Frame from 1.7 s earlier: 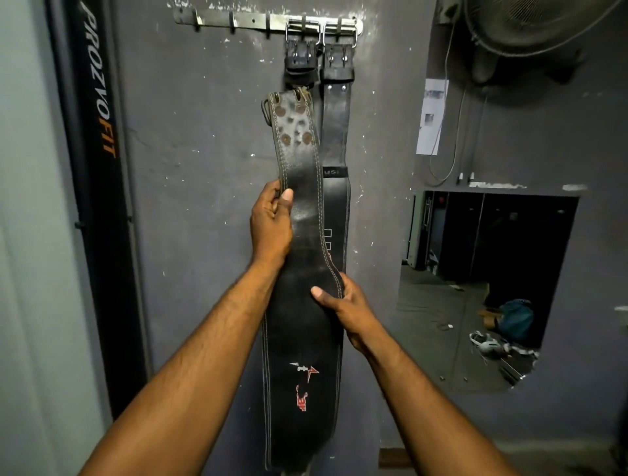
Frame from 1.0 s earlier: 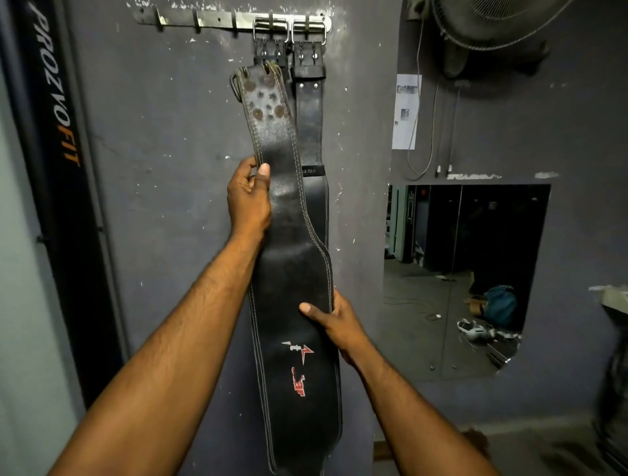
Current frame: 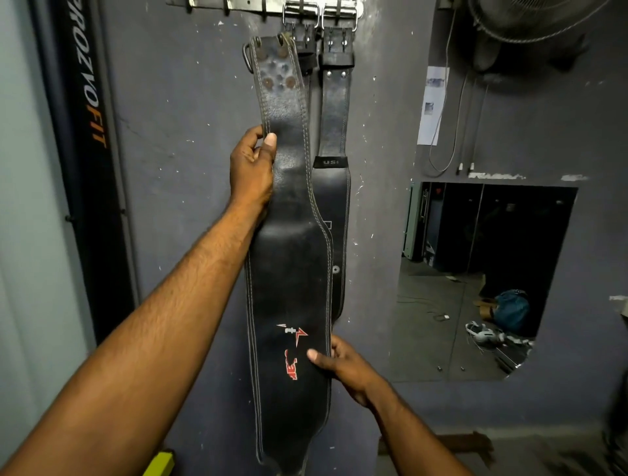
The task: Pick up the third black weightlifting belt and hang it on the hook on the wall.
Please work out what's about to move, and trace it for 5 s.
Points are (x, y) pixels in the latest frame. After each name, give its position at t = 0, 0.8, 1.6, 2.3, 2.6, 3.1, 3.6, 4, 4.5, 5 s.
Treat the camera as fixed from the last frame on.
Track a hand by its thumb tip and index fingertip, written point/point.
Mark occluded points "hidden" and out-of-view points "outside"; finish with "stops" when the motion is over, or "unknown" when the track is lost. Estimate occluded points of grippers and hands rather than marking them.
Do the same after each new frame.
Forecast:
black weightlifting belt with red logo: (289, 314) (306, 349) (316, 325) (305, 310) (298, 331) (299, 396) (308, 416) (301, 416) (245, 372) (252, 279)
left hand: (272, 142)/(275, 138) (308, 289)/(313, 271) (309, 291)/(306, 272) (280, 331)/(286, 313) (285, 247)/(294, 247) (291, 218)/(299, 233) (293, 192)/(296, 187) (294, 215)/(295, 221) (259, 194)/(235, 159) (255, 100)/(240, 75)
right hand: (307, 351)/(308, 334) (329, 204)/(343, 185) (342, 192)/(361, 168) (331, 187)/(349, 166) (316, 210)/(331, 186) (319, 223)/(318, 220) (307, 226)/(304, 222) (313, 209)/(310, 217) (278, 186)/(293, 168) (271, 96)/(277, 98)

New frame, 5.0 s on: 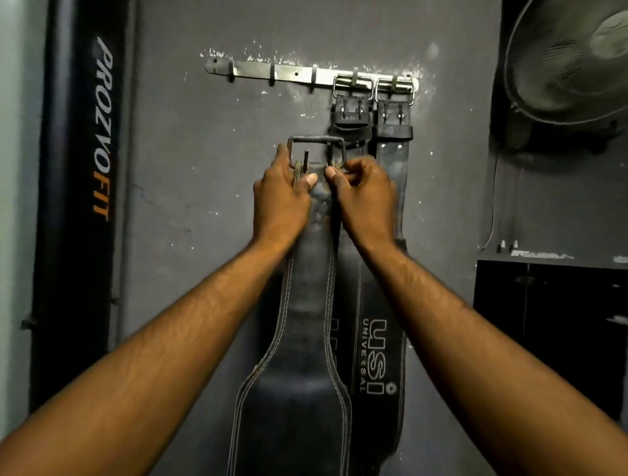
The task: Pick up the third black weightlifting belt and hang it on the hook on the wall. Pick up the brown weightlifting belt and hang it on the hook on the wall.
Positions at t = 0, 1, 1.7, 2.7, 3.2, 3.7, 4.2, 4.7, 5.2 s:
black weightlifting belt with red logo: (291, 432) (291, 315) (275, 311) hidden hidden hidden hidden hidden hidden
left hand: (311, 172)/(294, 143) (309, 111)/(304, 103) (285, 245)/(282, 225) outside unknown
right hand: (331, 169)/(337, 171) (320, 109)/(319, 97) (293, 251)/(309, 236) outside outside unknown

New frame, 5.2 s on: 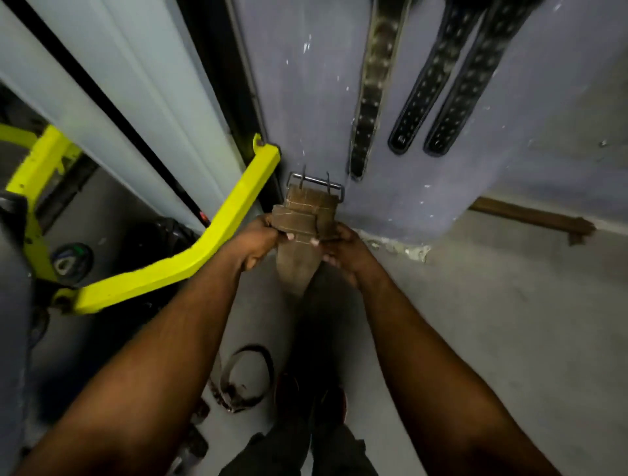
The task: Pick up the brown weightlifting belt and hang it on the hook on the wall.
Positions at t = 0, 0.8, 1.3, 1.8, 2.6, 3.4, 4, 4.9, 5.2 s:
brown weightlifting belt: (299, 260) (472, 75) outside outside outside outside outside outside outside
left hand: (293, 243)/(300, 226) outside unknown

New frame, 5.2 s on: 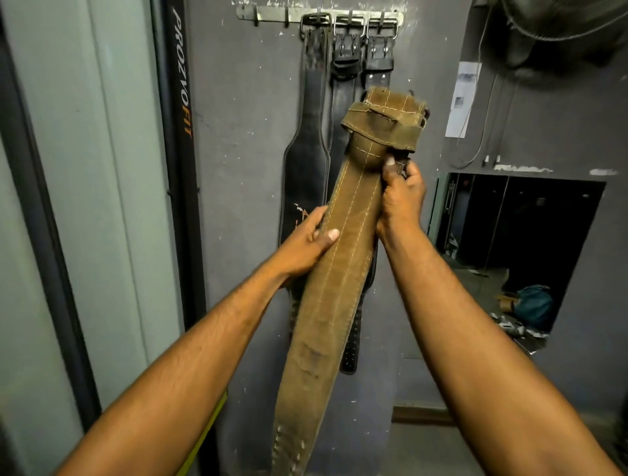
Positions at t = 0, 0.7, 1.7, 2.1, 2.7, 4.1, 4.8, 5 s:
brown weightlifting belt: (332, 290) (325, 289) (330, 302) (328, 308) (342, 324) (291, 250) (288, 171) (285, 168)
left hand: (339, 227)/(339, 208) (321, 284)/(324, 275) (315, 350)/(318, 345) (327, 192)/(331, 190) (323, 171)/(329, 179) (290, 153)/(273, 134) (284, 11)/(277, 12) (281, 20)/(274, 19)
right hand: (383, 162)/(383, 157) (375, 159)/(377, 155) (372, 175)/(379, 174) (355, 197)/(355, 189) (350, 229)/(343, 211) (304, 156)/(316, 141) (299, 21)/(310, 8) (300, 26)/(304, 19)

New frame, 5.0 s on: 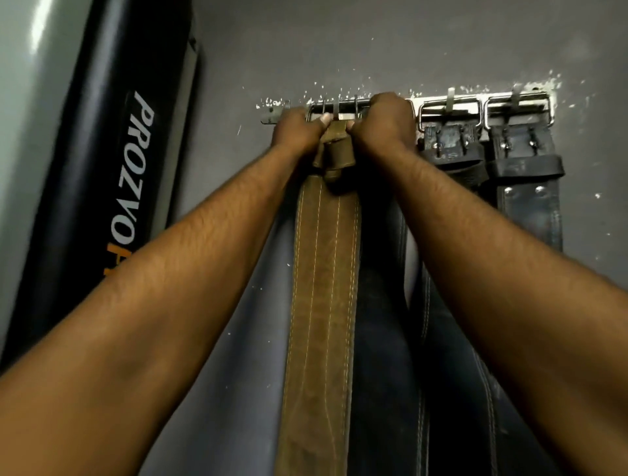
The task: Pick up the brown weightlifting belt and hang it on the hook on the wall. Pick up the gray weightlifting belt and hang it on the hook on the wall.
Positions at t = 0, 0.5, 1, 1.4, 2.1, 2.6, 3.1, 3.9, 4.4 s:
brown weightlifting belt: (320, 358) (290, 403) hidden hidden hidden hidden hidden hidden hidden
left hand: (328, 117)/(317, 121) (304, 270)/(303, 254) (275, 442)/(265, 421) outside unknown
right hand: (358, 116)/(366, 109) (329, 256)/(347, 220) (323, 470)/(342, 429) outside unknown

